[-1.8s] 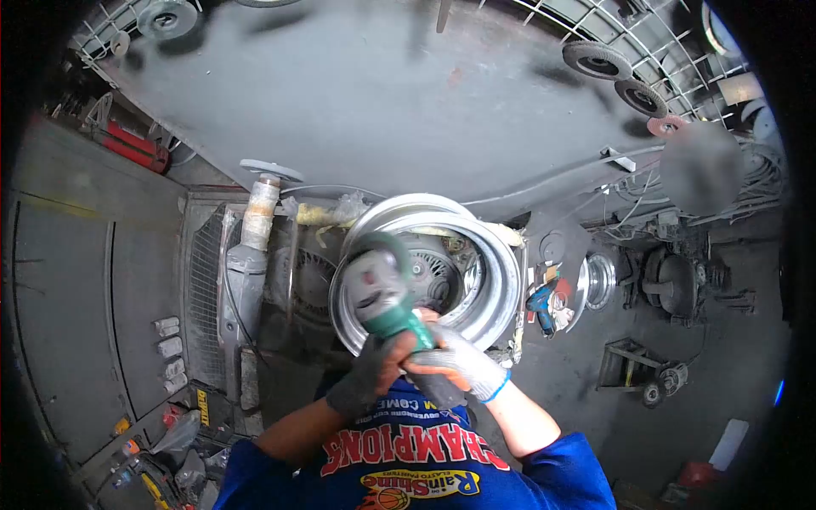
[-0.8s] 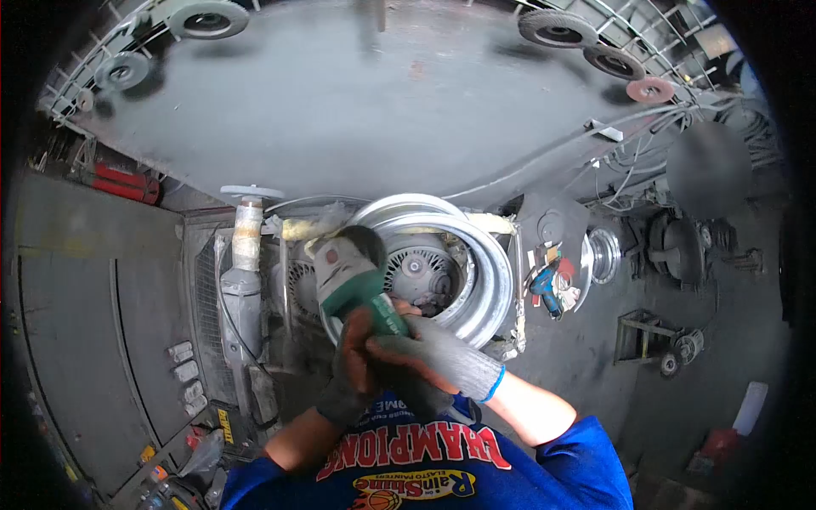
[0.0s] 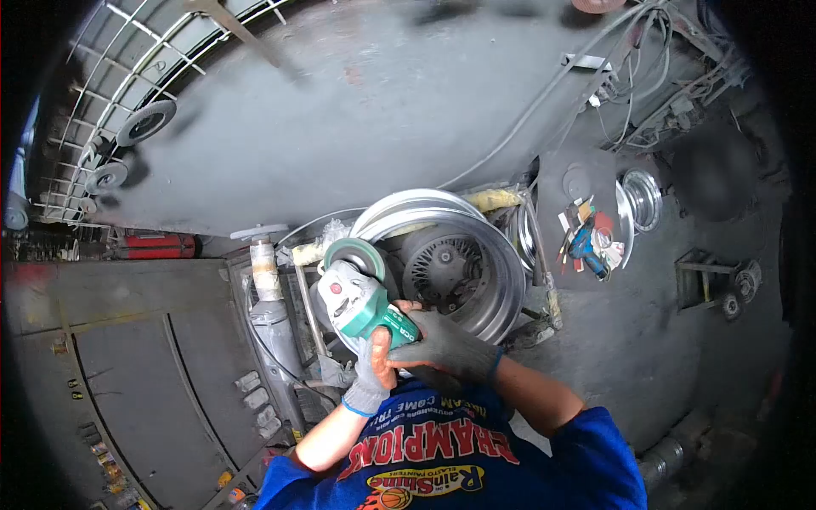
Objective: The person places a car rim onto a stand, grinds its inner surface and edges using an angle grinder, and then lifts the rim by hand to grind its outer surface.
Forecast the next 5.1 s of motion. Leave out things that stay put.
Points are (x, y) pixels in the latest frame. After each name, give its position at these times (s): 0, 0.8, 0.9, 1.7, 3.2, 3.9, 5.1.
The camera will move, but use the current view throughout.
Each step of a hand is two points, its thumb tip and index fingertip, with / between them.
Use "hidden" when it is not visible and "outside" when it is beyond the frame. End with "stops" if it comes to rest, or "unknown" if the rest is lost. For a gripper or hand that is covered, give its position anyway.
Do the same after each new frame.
green angle grinder: (376, 319) (393, 314) (403, 302) (391, 308) (379, 319) (478, 291) (386, 301)
left hand: (393, 333)/(406, 310) (416, 334)/(421, 301) (423, 322)/(428, 296) (403, 319)/(415, 298) (374, 336)/(417, 302) (467, 306)/(482, 295) (376, 296)/(416, 288)
right hand: (392, 360)/(393, 331) (410, 354)/(407, 314) (416, 346)/(414, 307) (393, 347)/(392, 320) (394, 377)/(390, 329) (494, 338)/(464, 332) (394, 341)/(384, 307)

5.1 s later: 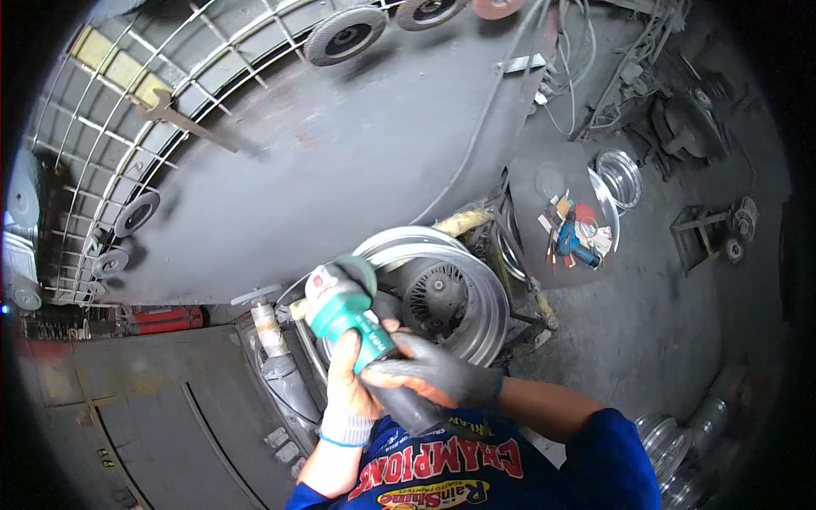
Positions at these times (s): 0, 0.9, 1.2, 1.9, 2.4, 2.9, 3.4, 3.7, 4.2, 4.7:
green angle grinder: (362, 338) (400, 333) (324, 378) (372, 351) (410, 324) (369, 357) (449, 305) (397, 335) (386, 332) (340, 347)
left hand: (350, 335)/(389, 322) (390, 354)/(432, 325) (305, 412)/(352, 355) (382, 360)/(395, 340) (426, 342)/(430, 319) (378, 374)/(399, 354) (450, 321)/(455, 311) (413, 349)/(426, 327) (387, 336)/(415, 322) (323, 357)/(378, 330)
right hand: (374, 371)/(364, 343) (494, 312)/(499, 299) (486, 299)/(483, 280) (392, 395)/(385, 367) (424, 363)/(420, 343) (394, 382)/(392, 360) (454, 353)/(442, 340) (419, 385)/(405, 368) (398, 378)/(394, 355) (364, 393)/(356, 373)

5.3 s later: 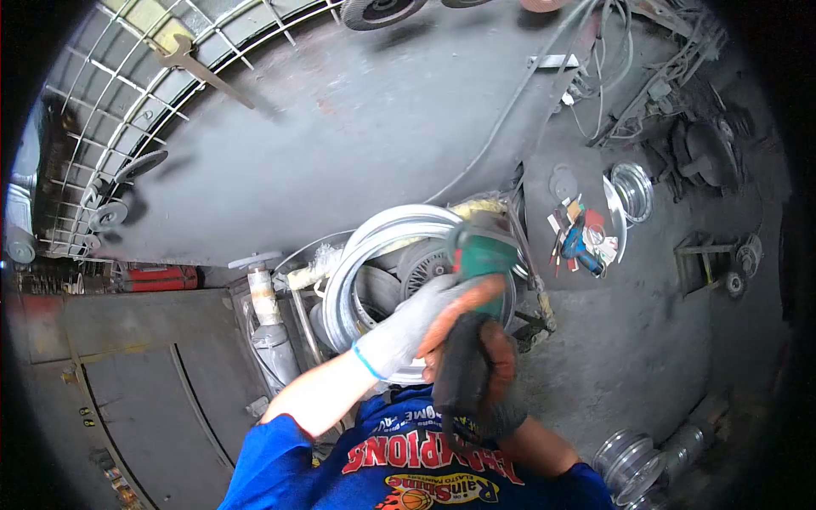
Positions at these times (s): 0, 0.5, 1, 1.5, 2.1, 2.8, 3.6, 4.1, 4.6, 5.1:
green angle grinder: (477, 300) (372, 320) (474, 303) (369, 337) (378, 333) (373, 310) (328, 328) (456, 289) (386, 308) (478, 313)
left hand: (466, 285)/(480, 282) (380, 334)/(399, 303) (483, 336)/(484, 319) (395, 377)/(391, 326) (393, 371)/(407, 339) (367, 311)/(409, 312) (294, 320)/(360, 314) (466, 314)/(470, 298) (399, 332)/(412, 303) (487, 350)/(486, 334)
right hand: (490, 327)/(441, 340) (382, 359)/(380, 322) (459, 354)/(446, 340) (494, 300)/(505, 269) (410, 409)/(396, 371) (403, 368)/(394, 366) (327, 366)/(330, 350) (464, 342)/(434, 330) (399, 357)/(396, 331) (471, 371)/(450, 357)

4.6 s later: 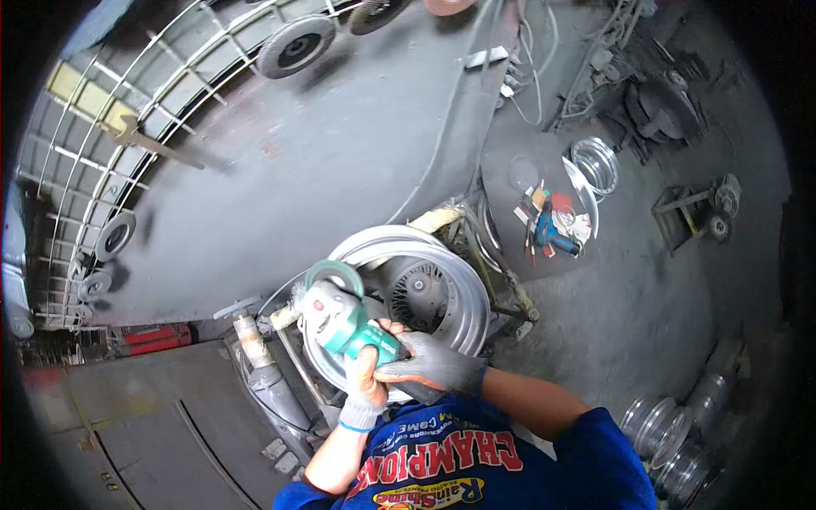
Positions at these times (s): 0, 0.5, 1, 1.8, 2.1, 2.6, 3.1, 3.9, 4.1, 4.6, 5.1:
green angle grinder: (357, 331) (447, 320) (416, 314) (385, 315) (461, 329) (404, 314) (488, 345) (479, 326) (502, 357) (525, 388) (540, 352)
silver car rim: (398, 310) (398, 310) (398, 310) (398, 310) (398, 310) (398, 310) (398, 310) (398, 310) (420, 301) (420, 307) (363, 362)
left hand: (371, 351)/(382, 322) (463, 354)/(460, 338) (432, 331)/(429, 320) (406, 338)/(405, 317) (465, 355)/(459, 337) (420, 332)/(418, 320) (493, 379)/(488, 346) (294, 352)/(307, 347) (308, 334)/(324, 322) (319, 344)/(332, 347) (326, 451)/(331, 453)
right hand: (378, 375)/(373, 351) (452, 376)/(430, 367) (415, 363)/(405, 348) (395, 365)/(388, 345) (437, 379)/(430, 362) (398, 361)/(393, 346) (464, 398)/(457, 387) (482, 394)/(462, 355) (501, 419)/(485, 357) (536, 400)/(519, 355) (549, 374)/(527, 331)

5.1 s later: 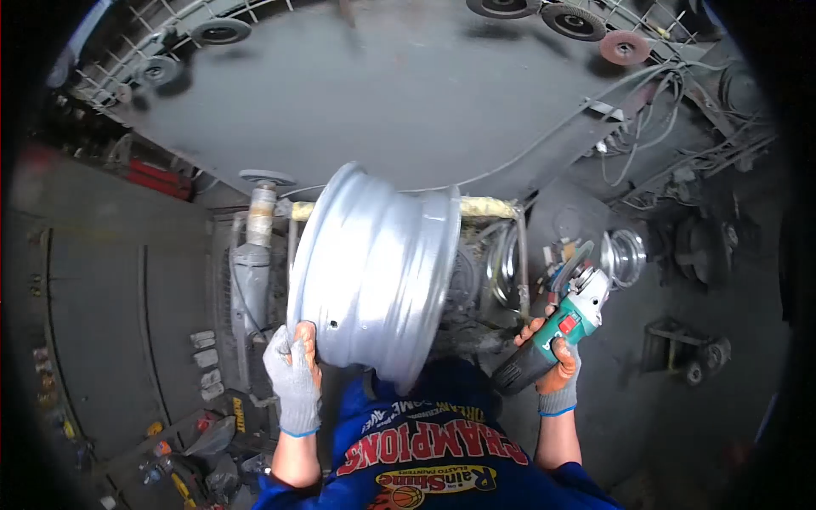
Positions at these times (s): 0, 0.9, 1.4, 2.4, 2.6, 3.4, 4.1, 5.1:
green angle grinder: (558, 329) (557, 317) (559, 329) (563, 339) (558, 341) (557, 340) (561, 343) (582, 349)
silver car rim: (376, 274) (356, 277) (362, 275) (392, 266) (398, 264) (377, 269) (384, 272) (323, 267)
left hand: (300, 331)/(304, 335) (300, 359)/(302, 355) (298, 281)/(298, 287) (308, 343)/(310, 334) (316, 344)/(302, 329) (256, 327)/(304, 293) (319, 203)/(349, 196) (365, 227)/(359, 205)
right hand: (563, 348)/(551, 309) (567, 322)/(537, 311) (554, 332)/(535, 328) (568, 358)/(555, 330) (564, 357)/(551, 330) (559, 363)/(543, 331) (569, 364)/(550, 327) (583, 378)/(566, 334)

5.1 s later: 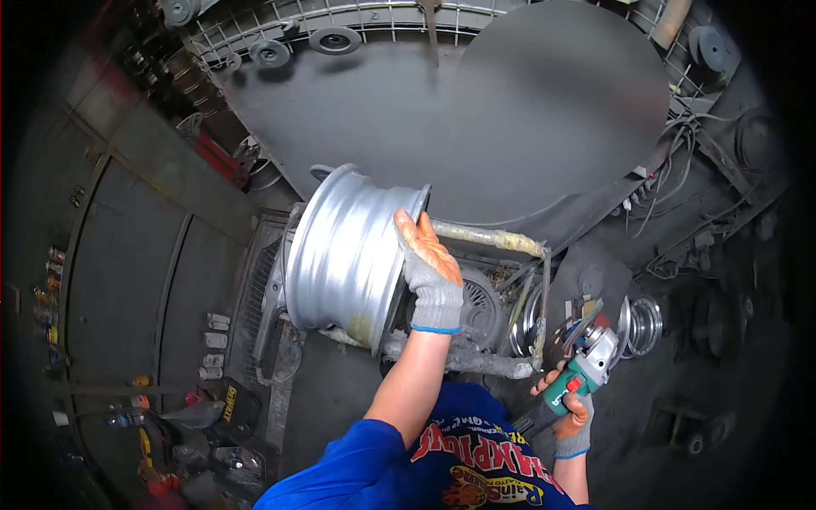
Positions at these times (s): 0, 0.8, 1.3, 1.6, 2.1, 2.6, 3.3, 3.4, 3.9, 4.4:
green angle grinder: (576, 375) (554, 357) (545, 346) (536, 336) (528, 332) (529, 329) (530, 329) (529, 327) (533, 321) (497, 318)
silver car rim: (357, 259) (353, 269) (353, 266) (367, 276) (388, 281) (385, 281) (346, 271) (345, 272) (340, 263) (340, 263)
left hand: (401, 218)/(400, 208) (302, 307)/(303, 298) (294, 316)/(299, 314) (305, 341)/(312, 345) (323, 351)/(329, 355) (319, 350)/(326, 352) (277, 318)/(284, 309) (279, 327)/(286, 319) (254, 320)/(247, 307) (271, 316)/(264, 305)
right hand: (573, 401)/(563, 361) (572, 377)/(547, 341) (560, 366)/(536, 337) (548, 362)/(528, 335) (529, 348)/(520, 329) (529, 356)/(515, 328) (529, 352)/(513, 322) (544, 348)/(517, 319) (541, 333)/(520, 313) (490, 351)/(498, 305)

